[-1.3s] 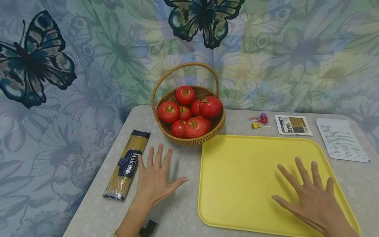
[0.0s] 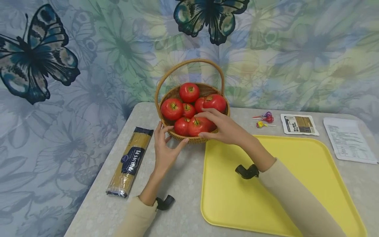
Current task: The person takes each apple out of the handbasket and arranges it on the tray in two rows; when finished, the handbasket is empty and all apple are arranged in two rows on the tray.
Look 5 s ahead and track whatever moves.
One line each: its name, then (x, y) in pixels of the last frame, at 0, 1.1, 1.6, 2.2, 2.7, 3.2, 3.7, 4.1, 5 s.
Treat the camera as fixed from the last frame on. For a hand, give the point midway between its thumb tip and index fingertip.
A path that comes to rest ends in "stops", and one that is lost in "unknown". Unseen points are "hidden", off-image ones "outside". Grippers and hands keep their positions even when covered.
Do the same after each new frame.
red apple: (199, 126) (203, 119) (233, 133) (229, 149) stops
red apple: (214, 103) (214, 103) (214, 103) (214, 103) (214, 103) (214, 103) (214, 106) (214, 105) (252, 133)
right hand: (193, 127) (197, 119) (226, 133) (223, 147) (223, 142) (213, 106) (206, 105) (206, 105) (248, 136)

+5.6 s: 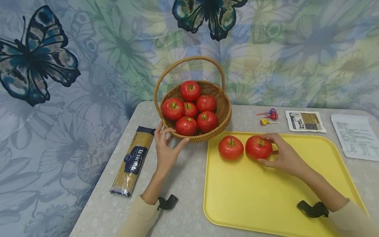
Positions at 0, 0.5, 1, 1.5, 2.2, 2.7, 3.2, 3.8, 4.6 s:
red apple: (173, 109) (173, 109) (173, 109) (173, 109) (172, 108) (190, 109) (256, 116) (292, 146) (292, 149)
right hand: (255, 150) (250, 135) (203, 113) (171, 107) (165, 109) (184, 109) (251, 118) (285, 147) (280, 146)

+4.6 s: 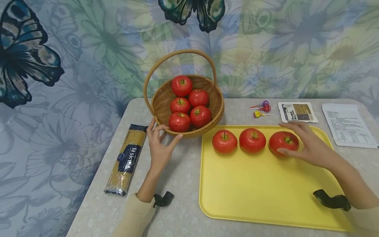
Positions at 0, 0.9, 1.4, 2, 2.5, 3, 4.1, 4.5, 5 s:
red apple: (182, 86) (182, 86) (182, 86) (180, 86) (181, 86) (180, 86) (225, 86) (292, 108) (317, 138)
right hand: (273, 139) (198, 101) (174, 93) (171, 84) (172, 85) (171, 86) (220, 91) (286, 112) (305, 140)

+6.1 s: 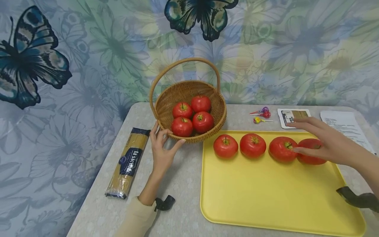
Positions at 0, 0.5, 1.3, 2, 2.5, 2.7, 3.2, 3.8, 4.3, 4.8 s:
red apple: (182, 127) (182, 127) (182, 127) (181, 127) (185, 122) (195, 118) (226, 143) (229, 174) stops
right hand: (285, 141) (209, 125) (174, 128) (174, 129) (178, 122) (188, 119) (220, 148) (221, 181) (220, 182) (222, 167)

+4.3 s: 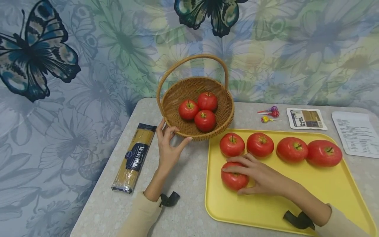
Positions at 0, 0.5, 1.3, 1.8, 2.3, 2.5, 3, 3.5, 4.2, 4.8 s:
red apple: (205, 120) (205, 120) (205, 120) (203, 121) (203, 120) (203, 113) (245, 118) (271, 169) (265, 175) (265, 175)
right hand: (225, 182) (229, 167) (194, 116) (195, 122) (195, 120) (195, 114) (237, 121) (261, 171) (260, 171) (233, 133)

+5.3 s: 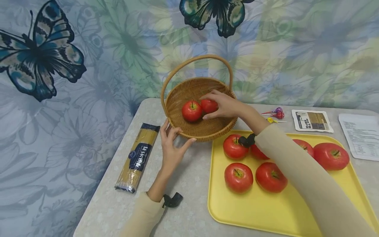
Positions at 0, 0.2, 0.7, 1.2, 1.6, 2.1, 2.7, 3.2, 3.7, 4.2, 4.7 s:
red apple: (192, 111) (192, 111) (190, 114) (191, 118) (190, 111) (229, 112) (311, 169) (308, 181) stops
right hand: (197, 109) (188, 110) (183, 116) (184, 119) (184, 112) (222, 115) (303, 173) (296, 182) (303, 176) (273, 153) (226, 114)

